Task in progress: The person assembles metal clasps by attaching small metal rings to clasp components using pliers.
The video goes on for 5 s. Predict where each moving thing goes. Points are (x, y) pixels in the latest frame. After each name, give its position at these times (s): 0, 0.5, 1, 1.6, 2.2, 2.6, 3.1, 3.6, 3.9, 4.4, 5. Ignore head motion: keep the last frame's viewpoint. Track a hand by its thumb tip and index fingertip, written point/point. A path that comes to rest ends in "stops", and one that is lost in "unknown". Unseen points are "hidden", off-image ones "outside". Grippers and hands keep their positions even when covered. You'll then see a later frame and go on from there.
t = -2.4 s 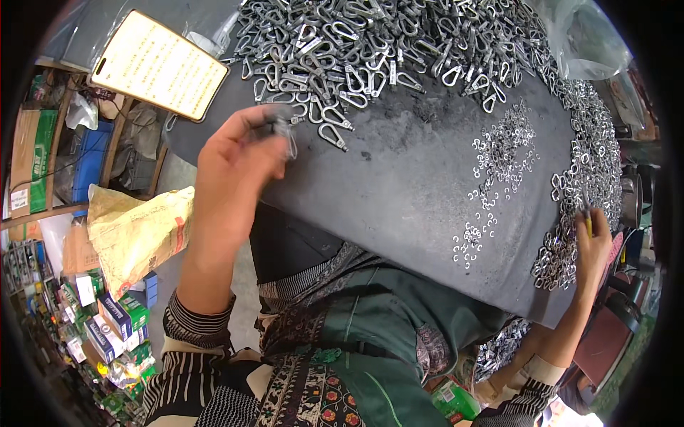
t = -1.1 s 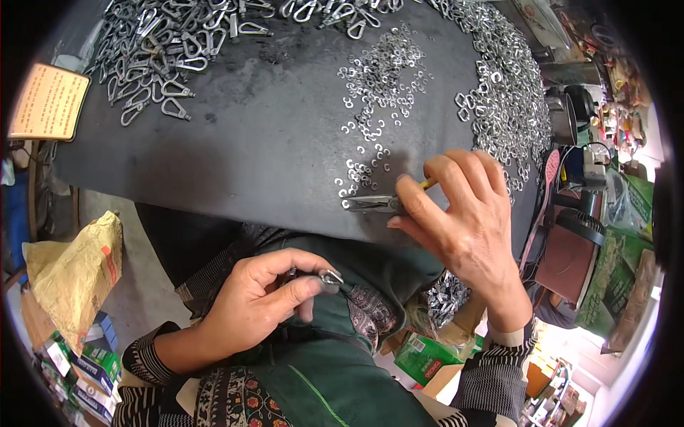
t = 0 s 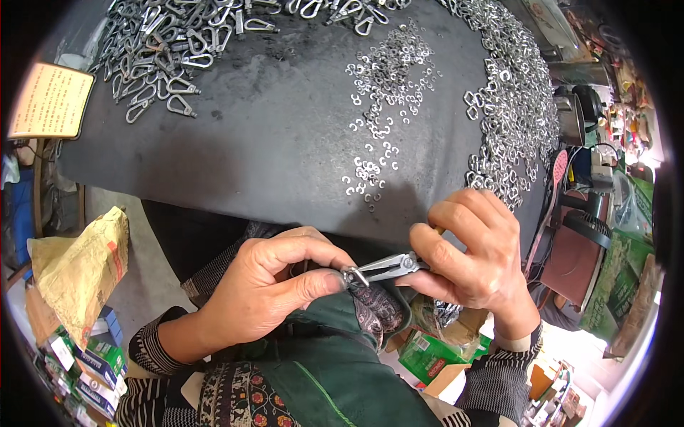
yellow-handled pliers: (408, 263) (447, 189) (406, 278) (414, 294) (480, 131) (401, 286) (392, 207) (398, 205) (400, 245) (390, 264) (493, 128)
metal snap clasp: (333, 274) (308, 284) (334, 290) (343, 297) hidden hidden hidden hidden hidden hidden hidden
metal snap clasp: hidden hidden hidden hidden (317, 281) (353, 281) (322, 290) (322, 288) (317, 260) (315, 270) hidden
metal snap clasp: (181, 106) (181, 106) (181, 106) (181, 106) (181, 106) (181, 106) (181, 106) (181, 106) (181, 106) (181, 106) (175, 89)
metal D-ring: (356, 276) (325, 289) (354, 296) (364, 299) hidden hidden hidden hidden hidden hidden hidden
metal D-ring: hidden hidden hidden hidden hidden (369, 273) (345, 285) (344, 289) (338, 258) (338, 272) hidden
left hand: (342, 278)/(349, 270) (315, 291)/(323, 285) (339, 298)/(352, 285) (345, 302)/(353, 293) (309, 274)/(326, 261) (348, 283)/(369, 257) (332, 292)/(342, 282) (325, 290)/(333, 280) (319, 271)/(329, 263) (314, 286)/(323, 270) (168, 90)/(179, 64)
right hand: (401, 273)/(423, 238) (441, 209)/(467, 188) (403, 301)/(416, 253) (410, 310)/(432, 274) (475, 133)/(486, 137) (361, 289)/(376, 269) (395, 226)/(415, 199) (401, 224)/(421, 198) (395, 259)/(422, 219) (381, 275)/(405, 244) (493, 139)/(500, 134)

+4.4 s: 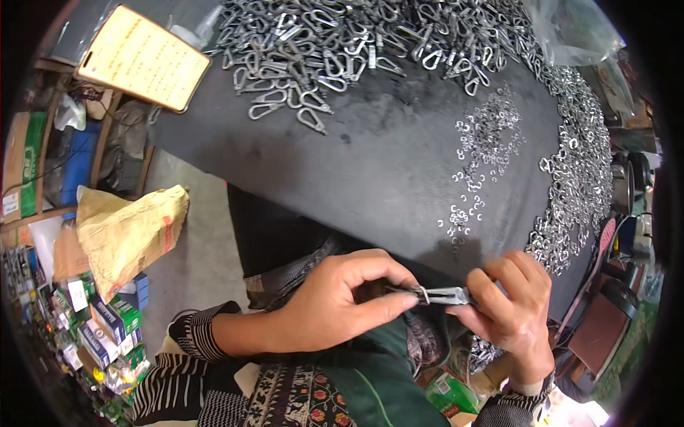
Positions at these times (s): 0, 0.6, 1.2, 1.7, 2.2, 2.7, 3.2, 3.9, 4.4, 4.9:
yellow-handled pliers: (461, 296) (557, 192) (558, 187) (473, 314) (482, 293) (443, 310) (476, 227) (472, 278) (462, 311) (533, 225)
metal snap clasp: (311, 120) (299, 100) (332, 162) (365, 227) (434, 286) (401, 302) (388, 306) (399, 284) (403, 303) hidden
metal D-ring: hidden hidden hidden (445, 305) (454, 282) (430, 297) (407, 310) (418, 288) (419, 308) hidden
left hand: (399, 302)/(408, 290) (294, 98)/(311, 78) (337, 160)/(347, 131) (350, 224)/(371, 212) (434, 286)/(454, 268) (415, 306)/(430, 291) (397, 312)/(403, 307) (399, 292)/(413, 286) (405, 309)/(416, 302) (366, 273)/(377, 258)
right hand: (450, 304)/(476, 281) (555, 202)/(561, 198) (552, 186)/(561, 190) (446, 312)/(459, 308) (453, 286)/(460, 285) (434, 316)/(443, 300) (484, 246)/(492, 215) (473, 282)/(491, 255) (464, 323)/(483, 299) (538, 235)/(544, 231)

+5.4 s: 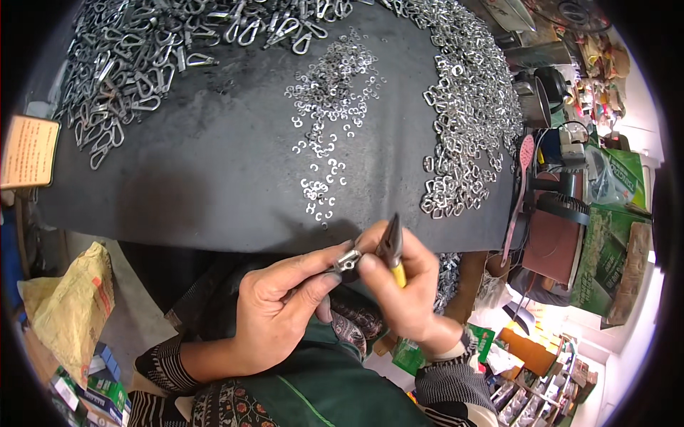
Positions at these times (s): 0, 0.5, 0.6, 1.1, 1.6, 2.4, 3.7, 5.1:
yellow-handled pliers: (393, 254) (375, 284) (359, 289) (370, 229) (372, 230) (363, 285) (397, 242) (366, 253)
metal snap clasp: (333, 270) (321, 286) (314, 287) (292, 303) (290, 294) (296, 302) hidden hidden
metal snap clasp: (99, 157) (99, 157) (99, 157) (99, 157) (99, 157) (99, 157) (293, 289) (289, 286)
metal D-ring: (349, 259) (336, 272) (327, 274) (312, 303) (310, 293) (315, 301) hidden hidden
metal D-ring: hidden hidden hidden hidden hidden hidden (360, 244) (308, 283)
left hand: (332, 279)/(346, 247) (321, 290)/(333, 258) (313, 292)/(326, 262) (296, 309)/(307, 294) (293, 303)/(304, 286) (299, 311)/(309, 292) (290, 293)/(300, 265) (293, 296)/(299, 280)
right hand: (357, 259)/(358, 249) (338, 279)/(343, 268) (331, 289)/(339, 270) (380, 248)/(379, 213) (384, 250)/(387, 217) (359, 300)/(377, 266) (365, 249)/(372, 239) (372, 254)/(385, 224)

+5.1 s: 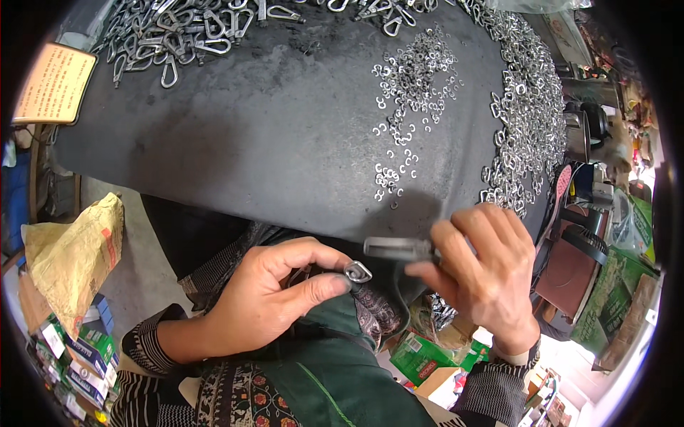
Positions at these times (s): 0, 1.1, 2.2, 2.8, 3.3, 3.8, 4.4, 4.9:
yellow-handled pliers: (421, 250) (489, 169) (432, 229) (423, 274) (411, 280) (402, 243) (403, 229) (480, 201)
metal snap clasp: hidden (321, 278) (336, 294) (343, 280) (343, 277) hidden hidden hidden
metal D-ring: hidden hidden (360, 295) (363, 282) (365, 278) hidden hidden hidden
left hand: (340, 283)/(348, 267) (314, 275)/(325, 251) (346, 304)/(356, 291) (341, 287)/(356, 277) (330, 245)/(348, 196) (295, 44)/(300, 31) (275, 20)/(273, 6) (318, 44)/(314, 24)
right hand: (425, 252)/(446, 225) (492, 182)/(500, 176) (428, 245)/(447, 221) (415, 293)/(444, 250) (409, 292)/(431, 263) (407, 252)/(421, 236) (406, 238)/(422, 225) (485, 210)/(500, 190)

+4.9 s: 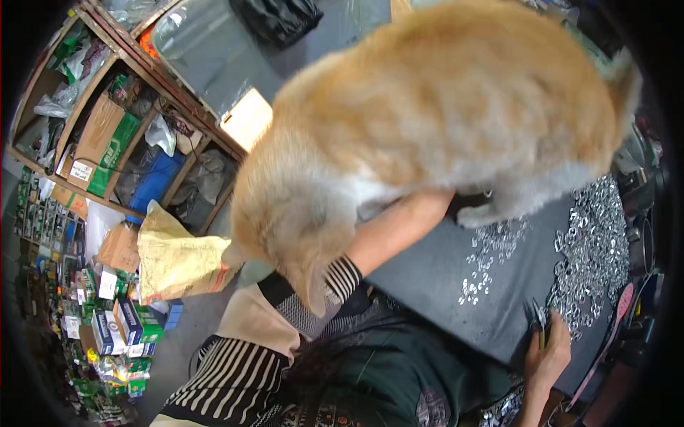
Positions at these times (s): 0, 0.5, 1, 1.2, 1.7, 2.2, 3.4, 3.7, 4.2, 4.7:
yellow-handled pliers: (540, 321) (546, 311) (544, 309) (543, 308) (544, 309) (546, 307) (547, 314) (553, 319) (493, 335) (483, 333)
left hand: (444, 191)/(443, 175) (451, 187)/(446, 172) (454, 185)/(445, 171) (452, 186)/(442, 171) (439, 202)/(444, 187) (444, 156)/(451, 148) (422, 335)/(440, 330) (419, 333)/(430, 333) (433, 337)/(444, 335) (434, 350)/(445, 346)
right hand: (543, 329)/(557, 310) (548, 316)/(555, 309) (547, 317)/(554, 308) (547, 317)/(554, 308) (546, 318)/(553, 310) (543, 312)/(552, 311) (551, 320)/(556, 313) (552, 326)/(558, 317) (475, 343)/(473, 343) (466, 343)/(458, 348)

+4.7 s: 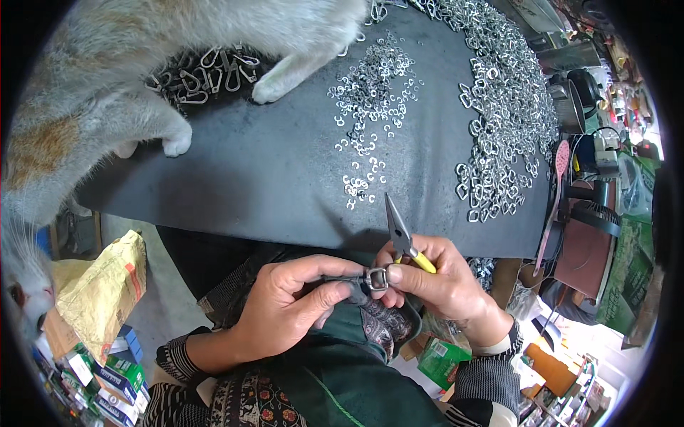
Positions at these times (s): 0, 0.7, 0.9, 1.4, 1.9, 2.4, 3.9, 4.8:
yellow-handled pliers: (404, 243) (395, 191) (410, 211) (433, 207) (436, 175) (428, 177) (438, 176) (431, 248)
metal snap clasp: (344, 280) (340, 291) (336, 301) (346, 312) (359, 317) (360, 295) (351, 298) (354, 262)
metal D-ring: (376, 279) (361, 290) (355, 304) (367, 317) (379, 324) (381, 296) (370, 300) (377, 263)
left hand: (347, 287)/(360, 273) (352, 300)/(361, 289) (346, 306)/(355, 299) (349, 322)/(356, 314) (370, 330)/(376, 320) (372, 304)/(378, 296) (364, 307)/(368, 300) (362, 271)/(372, 259)
right hand: (385, 266)/(378, 272) (393, 211)/(408, 179) (411, 229)/(424, 200) (436, 222)/(448, 195) (437, 195)/(451, 173) (434, 196)/(451, 183) (437, 192)/(455, 182) (436, 260)/(453, 226)

